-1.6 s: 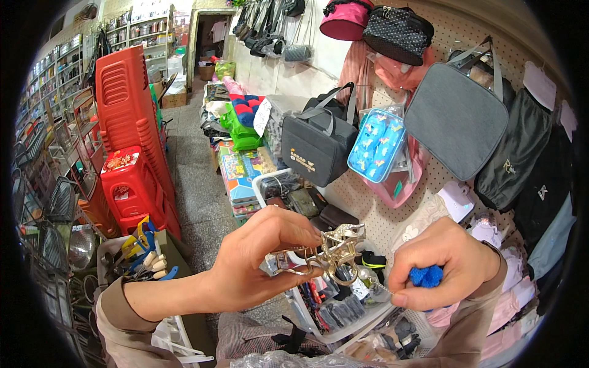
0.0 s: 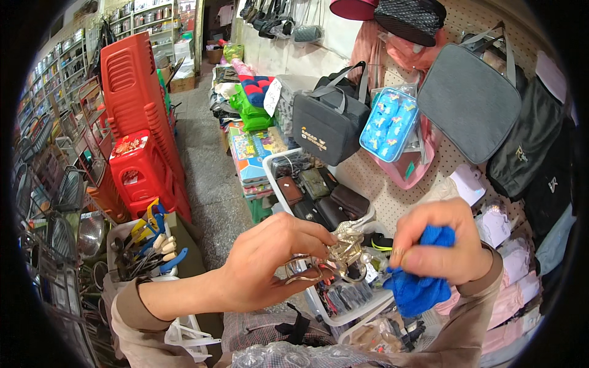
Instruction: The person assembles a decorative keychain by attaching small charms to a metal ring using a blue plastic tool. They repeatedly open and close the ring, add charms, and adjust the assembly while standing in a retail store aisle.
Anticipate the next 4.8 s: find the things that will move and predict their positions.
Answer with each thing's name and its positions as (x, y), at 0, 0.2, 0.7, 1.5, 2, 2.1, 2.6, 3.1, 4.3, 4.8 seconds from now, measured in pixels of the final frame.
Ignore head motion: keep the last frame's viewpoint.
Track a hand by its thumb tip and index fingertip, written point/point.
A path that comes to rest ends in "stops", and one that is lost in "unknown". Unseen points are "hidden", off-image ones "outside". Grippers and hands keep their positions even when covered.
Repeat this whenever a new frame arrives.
gold metal claw clip with charms: (342, 250) (340, 248) (350, 253) (356, 262) (355, 281) (360, 281) (358, 290) (363, 287) (362, 277) (362, 280)
blue cloth: (421, 276) (415, 304) (425, 274) (396, 281) (406, 291) (406, 292) (405, 292) (406, 288) (403, 288) (398, 290)
left hand: (323, 277)/(323, 256) (328, 272)/(326, 250) (330, 276)/(329, 257) (333, 276)/(337, 255) (330, 284)/(352, 253) (327, 283)/(348, 261) (320, 274)/(324, 264) (320, 317)/(333, 297) (316, 302)/(320, 295) (327, 308)/(335, 285)
right hand: (402, 265)/(389, 257) (377, 317)/(372, 308) (387, 277)/(388, 260) (369, 276)/(361, 233) (369, 294)/(374, 262) (374, 296)/(374, 261) (370, 312)/(387, 272) (368, 317)/(397, 274) (371, 307)/(395, 269) (369, 307)/(394, 273)

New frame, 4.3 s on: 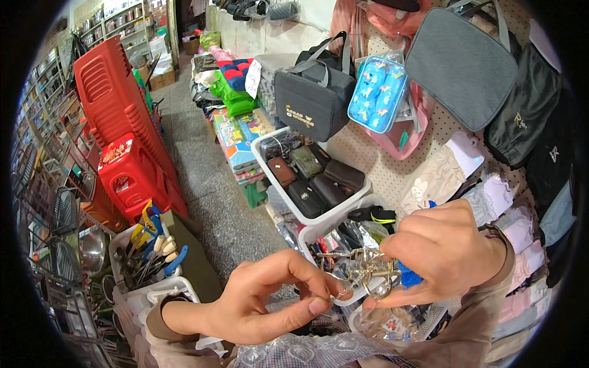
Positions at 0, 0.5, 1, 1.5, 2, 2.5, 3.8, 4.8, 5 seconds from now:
gold metal claw clip with charms: (364, 269) (365, 270) (372, 279) (377, 286) (379, 287) (382, 292) (404, 282) (338, 185) (323, 181)
blue cloth: (410, 275) (405, 278) (405, 285) (406, 293) (408, 290) (407, 292) (423, 283) (379, 190) (362, 185)
left hand: (317, 302)/(320, 293) (329, 305)/(336, 279) (348, 289)/(354, 273) (354, 295)/(366, 278) (351, 293)/(359, 279) (333, 299)/(363, 280) (381, 281)/(394, 271) (330, 220)/(329, 204) (328, 229)/(322, 211)
right hand: (377, 297)/(399, 256) (374, 297)/(399, 260) (382, 303)/(399, 266) (381, 313)/(404, 273) (382, 310)/(406, 271) (382, 314)/(408, 275) (405, 302)/(419, 266) (351, 214)/(359, 173) (337, 211)/(340, 169)

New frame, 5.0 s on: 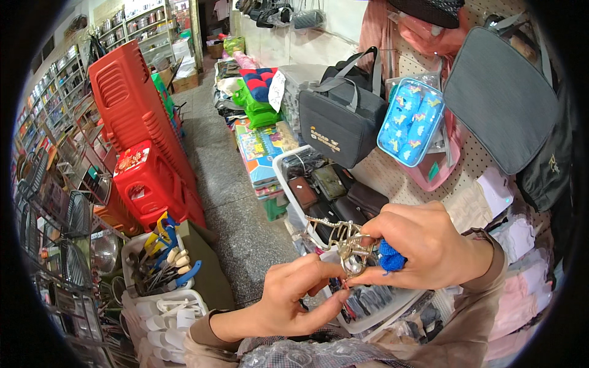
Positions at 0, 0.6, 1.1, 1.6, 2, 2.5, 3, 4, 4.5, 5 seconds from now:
gold metal claw clip with charms: (348, 245) (311, 238) (301, 238) (292, 240) (282, 242) (290, 255) (265, 220) (249, 101) (295, 68) (305, 75)
blue cloth: (390, 257) (368, 267) (352, 253) (344, 253) (325, 240) (334, 248) (306, 216) (285, 127) (324, 90) (329, 95)
left hand: (347, 291)/(343, 275) (334, 279)/(331, 271) (324, 287)/(320, 279) (290, 262)/(268, 253) (258, 244)/(241, 243) (281, 237)/(281, 226) (238, 236)/(239, 234) (208, 225)/(208, 223) (241, 166)/(241, 165) (267, 148)/(268, 148)
right hand: (359, 279)/(369, 240) (330, 288)/(333, 246) (309, 262)/(321, 225) (304, 265)/(296, 225) (298, 263)/(305, 232) (287, 258)/(308, 245) (259, 204)/(279, 215) (262, 83)/(260, 107) (306, 58)/(302, 77) (311, 64)/(306, 83)

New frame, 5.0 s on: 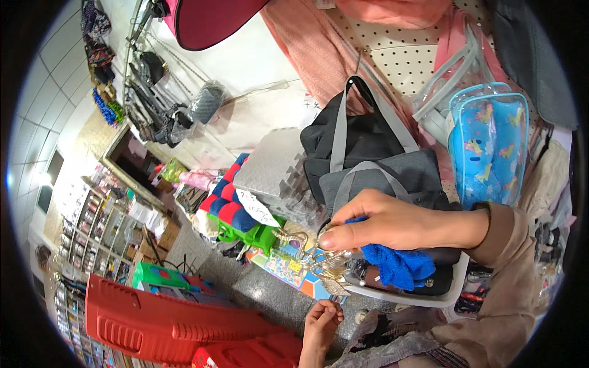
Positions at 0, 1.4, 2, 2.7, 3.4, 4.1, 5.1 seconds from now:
gold metal claw clip with charms: (322, 259) (294, 286) (296, 302) (306, 315) (307, 326) (313, 329) (307, 319)
blue cloth: (398, 263) (350, 332) (367, 315) (370, 314) (387, 342) (381, 328) (371, 332)
left hand: (331, 308)/(332, 307) (272, 294)/(289, 260) (270, 311)/(298, 280) (278, 320)/(308, 286) (291, 343)/(313, 309) (322, 343)/(318, 313) (326, 329)/(316, 301)
right hand: (319, 242)/(329, 254) (305, 323)/(312, 301) (332, 323)/(335, 316) (340, 318)/(342, 309) (355, 341)/(356, 334) (347, 338)/(347, 322) (344, 310)/(341, 306)

